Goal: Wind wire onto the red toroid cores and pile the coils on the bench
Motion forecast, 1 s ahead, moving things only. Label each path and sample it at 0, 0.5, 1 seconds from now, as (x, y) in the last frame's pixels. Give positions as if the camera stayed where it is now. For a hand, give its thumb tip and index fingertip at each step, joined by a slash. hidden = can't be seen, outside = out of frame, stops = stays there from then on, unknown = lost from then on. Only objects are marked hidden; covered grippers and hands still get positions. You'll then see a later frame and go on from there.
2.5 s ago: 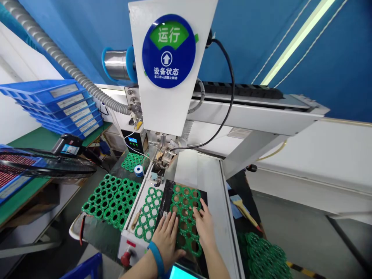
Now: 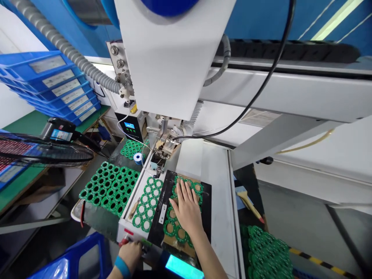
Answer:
left hand: (142, 255)/(139, 250) (145, 249)/(144, 243) (143, 250)/(141, 243)
right hand: (170, 198)/(176, 183) (169, 198)/(177, 180) (171, 220)/(180, 196)

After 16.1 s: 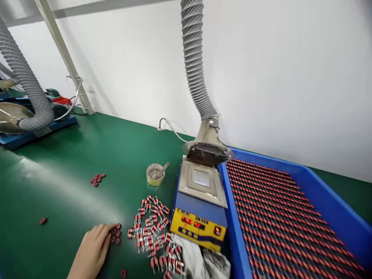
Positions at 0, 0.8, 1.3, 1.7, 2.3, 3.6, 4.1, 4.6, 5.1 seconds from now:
red wire-wound toroid core: hidden (107, 243) hidden outside outside outside outside outside outside
left hand: (109, 233)/(115, 227) (109, 239)/(111, 238) unknown

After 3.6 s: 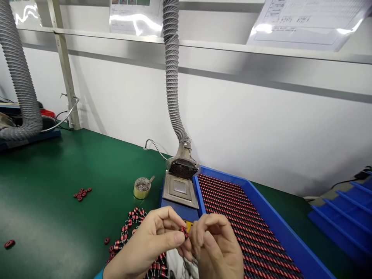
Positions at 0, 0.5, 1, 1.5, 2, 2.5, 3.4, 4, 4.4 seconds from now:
left hand: (189, 232)/(184, 228) (187, 236)/(183, 228) (196, 251)/(184, 232) (189, 236)/(183, 230) (188, 226)/(184, 229) (188, 225)/(184, 231) (188, 226)/(186, 234) (187, 222)/(182, 231) (185, 221)/(182, 231)
right hand: (203, 228)/(201, 229) (183, 230)/(183, 249) (188, 231)/(184, 241) (189, 227)/(185, 240) (189, 225)/(184, 235) (188, 225)/(184, 239) (189, 227)/(184, 244) (185, 223)/(182, 240) (184, 222)/(181, 239)

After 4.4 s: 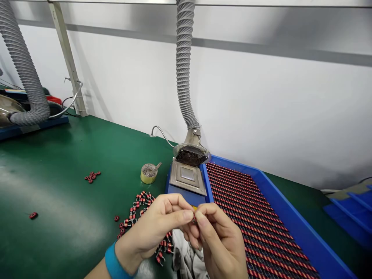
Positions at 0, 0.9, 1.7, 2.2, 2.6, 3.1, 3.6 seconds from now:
left hand: (200, 209)/(194, 218) (198, 210)/(197, 213) (211, 230)/(195, 218) (204, 213)/(198, 215) (206, 214)/(198, 217) (206, 214)/(197, 215) (202, 210)/(195, 216)
right hand: (198, 210)/(193, 225) (197, 210)/(193, 218) (203, 215)/(201, 219) (207, 216)/(202, 219) (202, 214)/(199, 222) (201, 213)/(197, 219) (200, 210)/(197, 221)

